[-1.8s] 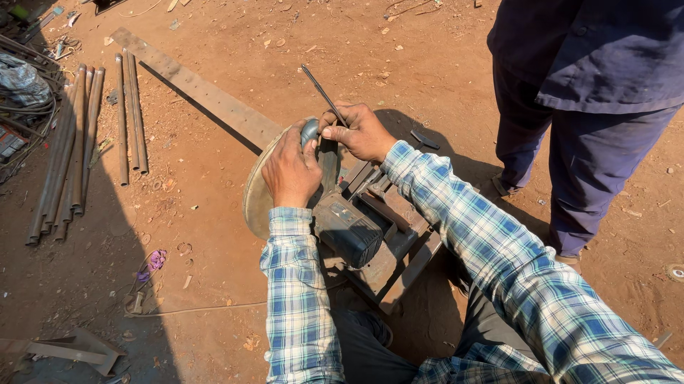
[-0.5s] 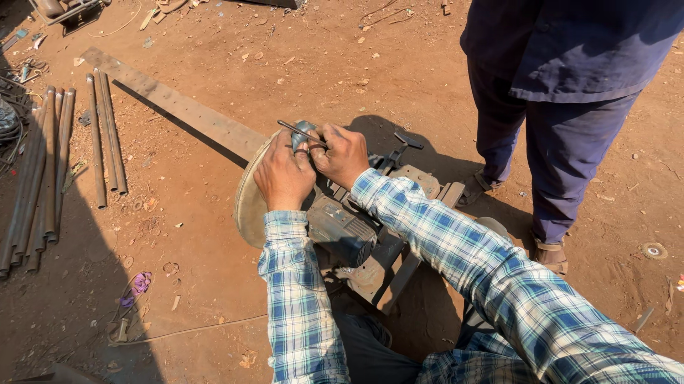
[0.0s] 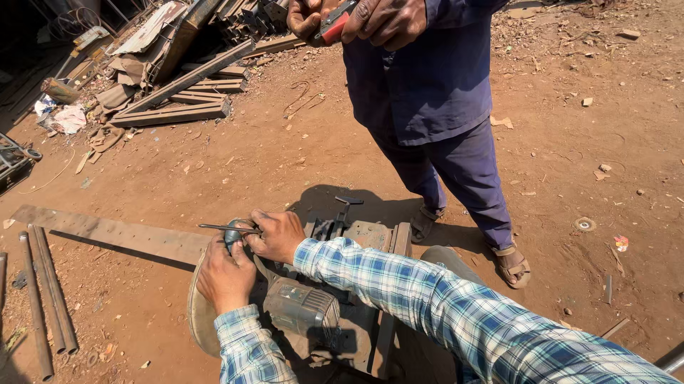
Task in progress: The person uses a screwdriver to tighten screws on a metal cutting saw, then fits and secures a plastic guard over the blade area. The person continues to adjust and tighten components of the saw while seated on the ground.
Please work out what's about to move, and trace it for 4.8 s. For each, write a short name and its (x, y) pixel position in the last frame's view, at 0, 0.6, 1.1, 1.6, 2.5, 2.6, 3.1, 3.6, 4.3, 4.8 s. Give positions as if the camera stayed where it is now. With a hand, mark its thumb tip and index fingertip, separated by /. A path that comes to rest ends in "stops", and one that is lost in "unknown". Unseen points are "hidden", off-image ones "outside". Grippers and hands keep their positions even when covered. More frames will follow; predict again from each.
metal screwdriver: (231, 228) (221, 229) (220, 232) (224, 234) (241, 231) (284, 219) (360, 235) (361, 246) (358, 243) (358, 229)
metal chop saw with teal handle: (276, 293) (273, 293) (268, 296) (265, 297) (273, 286) (273, 282) (276, 266) (279, 274) stops
left hand: (238, 242)/(224, 234) (237, 245)/(221, 234) (233, 245)/(215, 236) (232, 248)/(214, 231) (231, 257)/(226, 260) (228, 260)/(226, 262) (222, 270)/(220, 268) (218, 291)/(225, 276) (241, 293)/(226, 288) (248, 296)/(227, 291)
right hand: (250, 235)/(253, 224) (238, 236)/(249, 234) (235, 236)/(250, 235) (239, 238)/(250, 230) (242, 232)/(245, 225) (279, 224)/(283, 225) (370, 245)/(367, 240) (374, 255)/(370, 247) (372, 253)/(372, 246) (361, 245)/(362, 242)

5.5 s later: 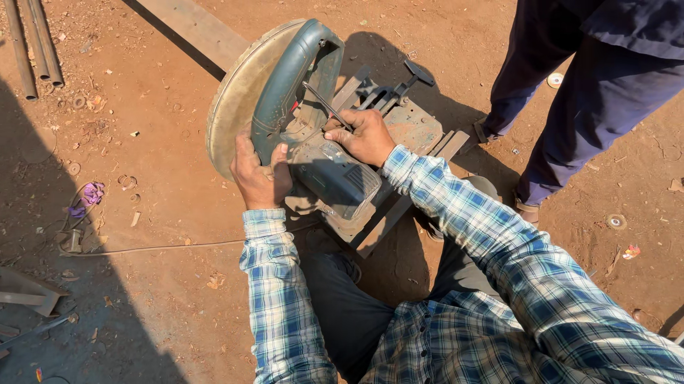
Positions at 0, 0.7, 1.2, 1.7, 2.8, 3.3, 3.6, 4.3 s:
metal screwdriver: (330, 109) (331, 100) (340, 119) (353, 116) (336, 110) (337, 108) (337, 105) (359, 98)
metal chop saw with teal handle: (310, 153) (308, 148) (315, 153) (322, 159) (316, 149) (317, 146) (318, 146) (326, 133)
left hand: (283, 142)/(261, 122) (281, 137)/(258, 117) (300, 142)/(275, 122) (305, 147)/(279, 124) (298, 136)/(275, 115) (298, 136)/(275, 116) (299, 136)/(276, 116) (297, 139)/(267, 120)
right hand: (327, 135)/(330, 127) (323, 129)/(331, 124) (337, 127)/(345, 130) (342, 135)/(349, 127) (339, 123)/(344, 119) (340, 123)/(347, 122) (339, 124)/(350, 127) (358, 115)/(361, 120)

